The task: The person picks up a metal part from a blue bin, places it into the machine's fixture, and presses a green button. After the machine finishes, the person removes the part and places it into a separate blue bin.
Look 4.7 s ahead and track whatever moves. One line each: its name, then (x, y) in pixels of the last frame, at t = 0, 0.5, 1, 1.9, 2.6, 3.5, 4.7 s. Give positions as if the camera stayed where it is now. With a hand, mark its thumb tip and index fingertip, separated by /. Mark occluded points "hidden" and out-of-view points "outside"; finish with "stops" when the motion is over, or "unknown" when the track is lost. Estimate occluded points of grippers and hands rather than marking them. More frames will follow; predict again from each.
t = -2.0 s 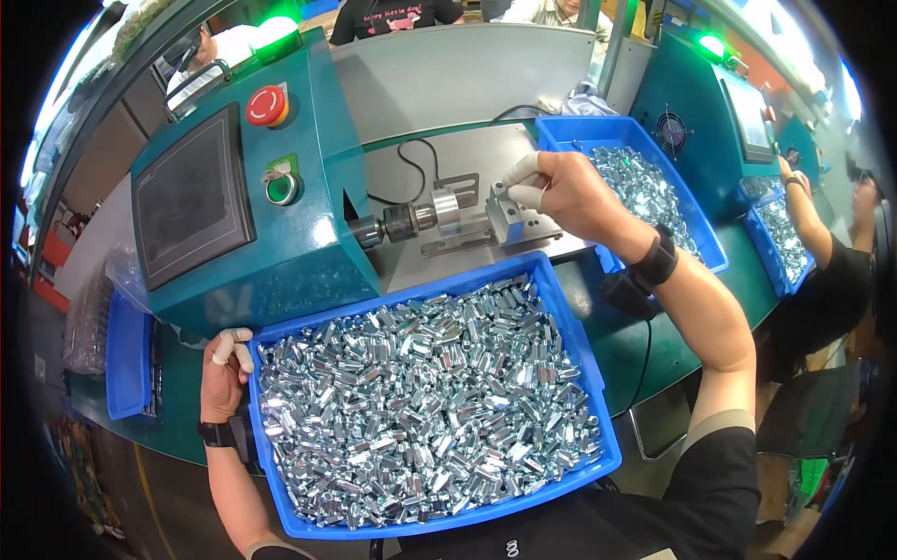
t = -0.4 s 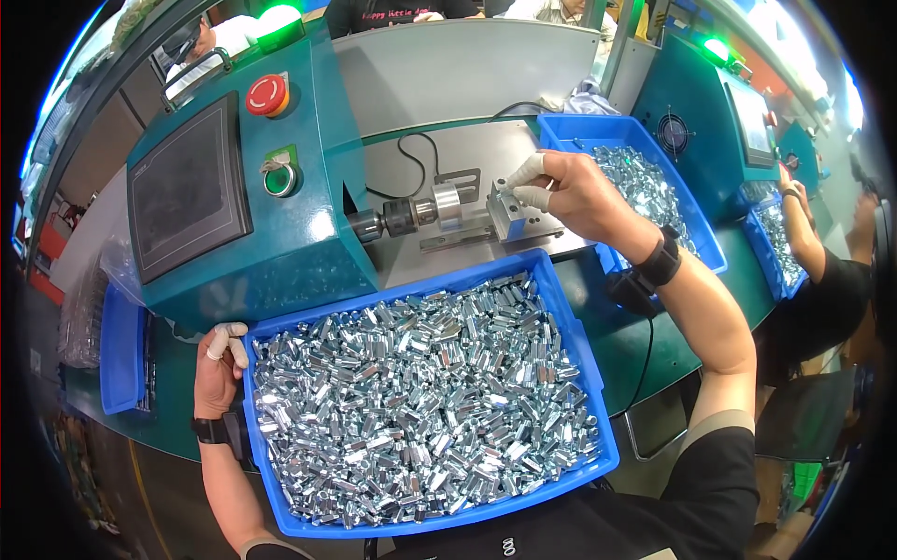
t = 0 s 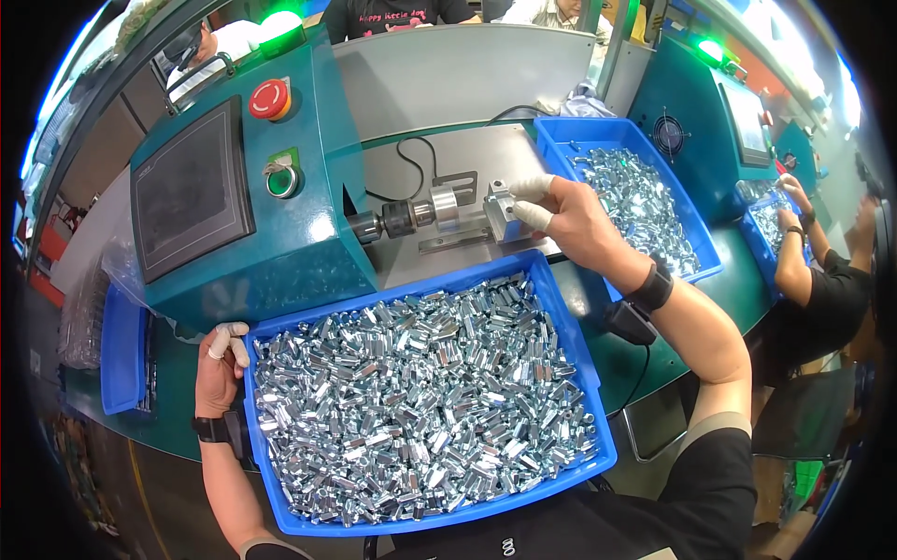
sliding metal fixture block: (502, 214) (492, 216) (464, 222) (462, 221) (461, 220) (501, 220) (500, 214)
right hand: (516, 207)/(510, 198) (509, 217)/(496, 205) (488, 227)/(471, 211) (494, 230)/(469, 215) (493, 228)/(469, 215) (504, 186)/(508, 157) (522, 233)/(519, 211)

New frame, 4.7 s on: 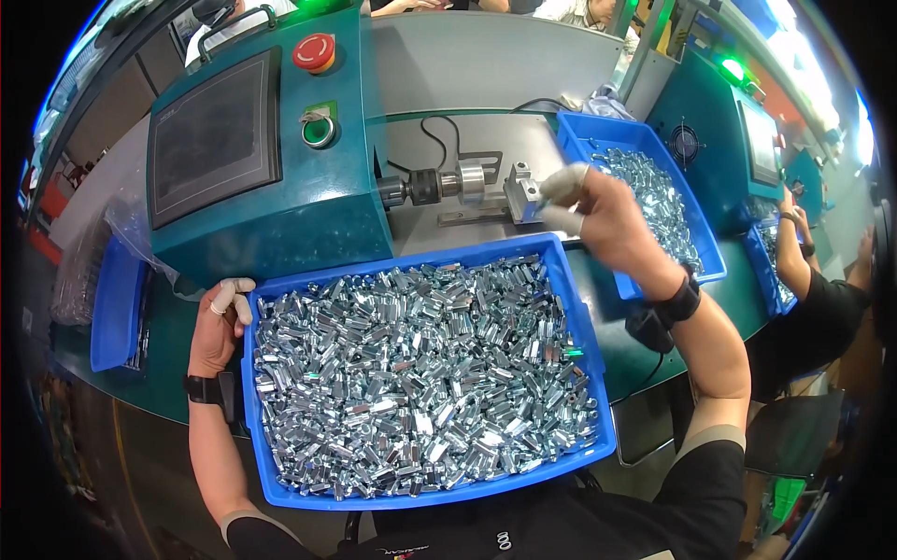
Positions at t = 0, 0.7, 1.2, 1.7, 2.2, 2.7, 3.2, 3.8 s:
sliding metal fixture block: (523, 196) (523, 196) (523, 196) (520, 196) (502, 199) (490, 199) (489, 199) (521, 198)
small silver hex part: (540, 204) (533, 173) (521, 176) hidden hidden hidden hidden hidden
right hand: (544, 216)/(542, 195) (539, 179)/(533, 169) (537, 177)/(536, 174) (537, 199)/(538, 185) (528, 206)/(511, 187) (519, 203)/(500, 191) (518, 206)/(499, 194) (516, 174)/(528, 157)

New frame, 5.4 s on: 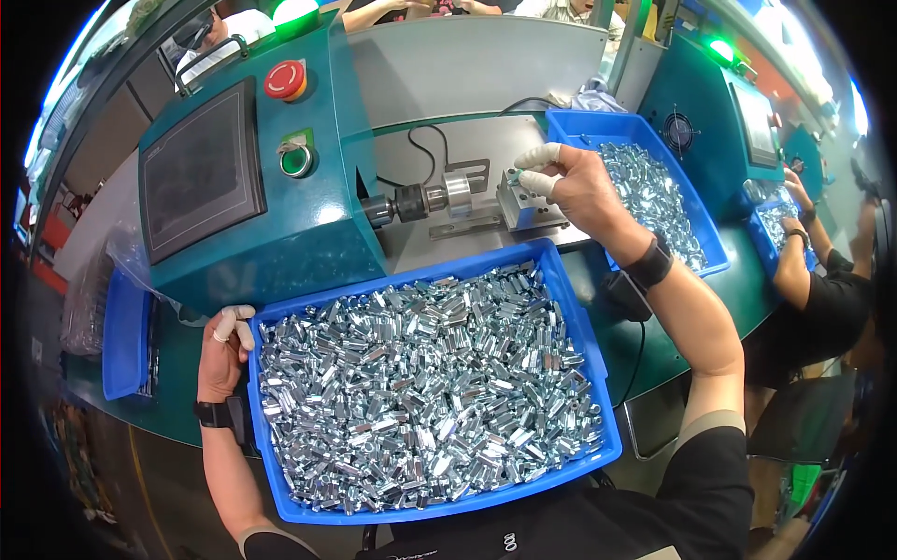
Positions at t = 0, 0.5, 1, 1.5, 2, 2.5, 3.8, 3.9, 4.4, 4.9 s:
sliding metal fixture block: (516, 203) (516, 203) (508, 202) (481, 207) (480, 206) (480, 206) (513, 202) stops
right hand: (523, 177)/(521, 168) (530, 190)/(524, 175) (524, 202)/(518, 193) (515, 224)/(493, 196) (514, 220)/(488, 198) (512, 216)/(486, 198) (575, 231)/(567, 207) (534, 282)/(521, 261) (532, 195)/(528, 181) (526, 187)/(525, 175)

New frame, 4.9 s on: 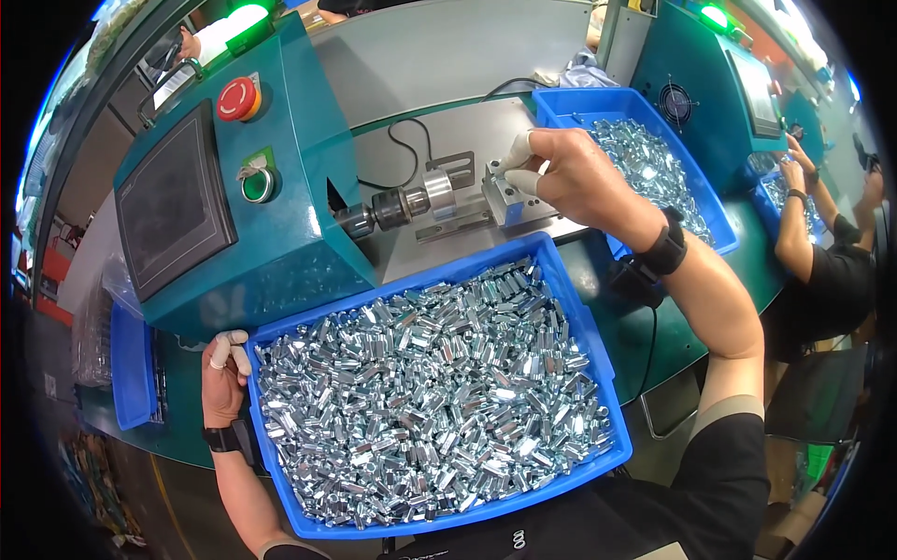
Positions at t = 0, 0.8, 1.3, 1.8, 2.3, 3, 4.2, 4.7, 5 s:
sliding metal fixture block: (503, 197) (501, 194) (468, 204) (471, 202) (468, 203) (468, 203) (500, 198) stops
right hand: (515, 179)/(513, 166) (518, 194)/(510, 190) (494, 210)/(478, 193) (500, 219)/(479, 201) (496, 220)/(469, 197) (495, 213)/(472, 198) (577, 241)/(571, 219) (538, 267)/(526, 253) (515, 171)/(514, 157)

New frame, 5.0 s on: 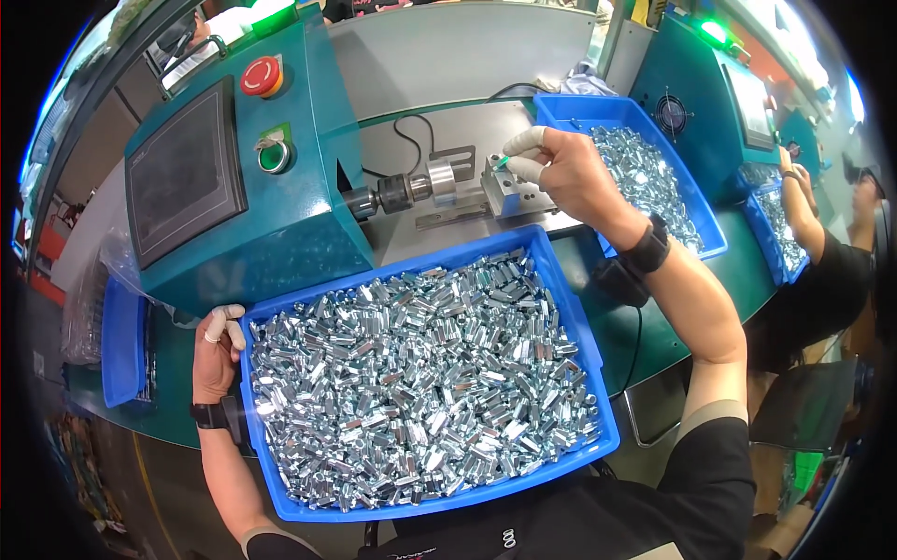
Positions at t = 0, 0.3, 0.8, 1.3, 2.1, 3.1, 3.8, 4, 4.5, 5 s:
sliding metal fixture block: (502, 190) (502, 190) (502, 190) (482, 193) (468, 194) (501, 198) stops
right hand: (513, 168)/(513, 155) (511, 169)/(509, 158) (520, 187)/(514, 174) (507, 202)/(492, 184) (507, 225)/(476, 194) (483, 162)/(493, 139) (550, 236)/(545, 215) (506, 294)/(496, 275) (519, 173)/(515, 158) (510, 167)/(511, 160)

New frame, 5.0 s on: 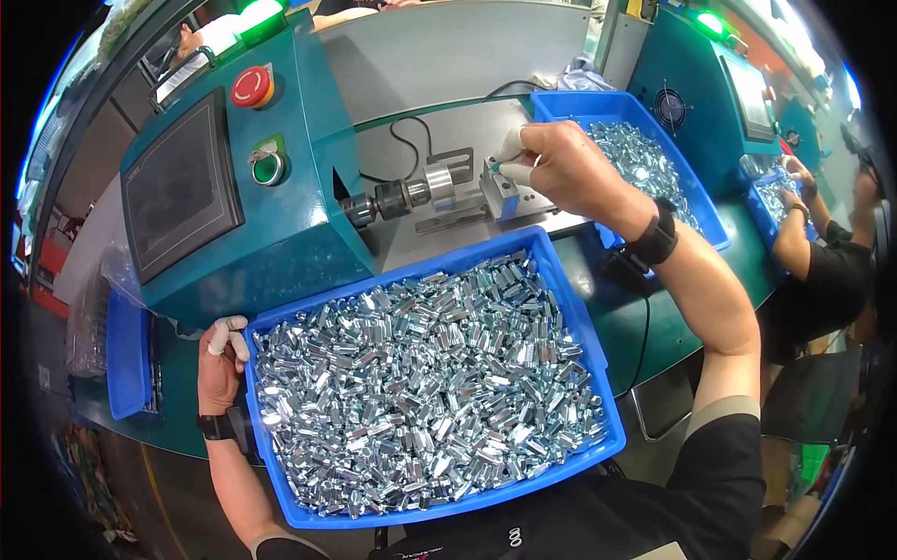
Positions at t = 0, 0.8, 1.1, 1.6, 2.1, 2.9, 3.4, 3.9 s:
sliding metal fixture block: (500, 193) (496, 192) (482, 195) (465, 199) (464, 198) (502, 201) (502, 189) (502, 189)
right hand: (508, 167)/(509, 159) (512, 197)/(507, 182) (508, 209)/(490, 186) (499, 214)/(475, 190) (494, 206)/(470, 191) (484, 168)/(492, 142) (637, 148)/(639, 119) (534, 312)/(522, 299)

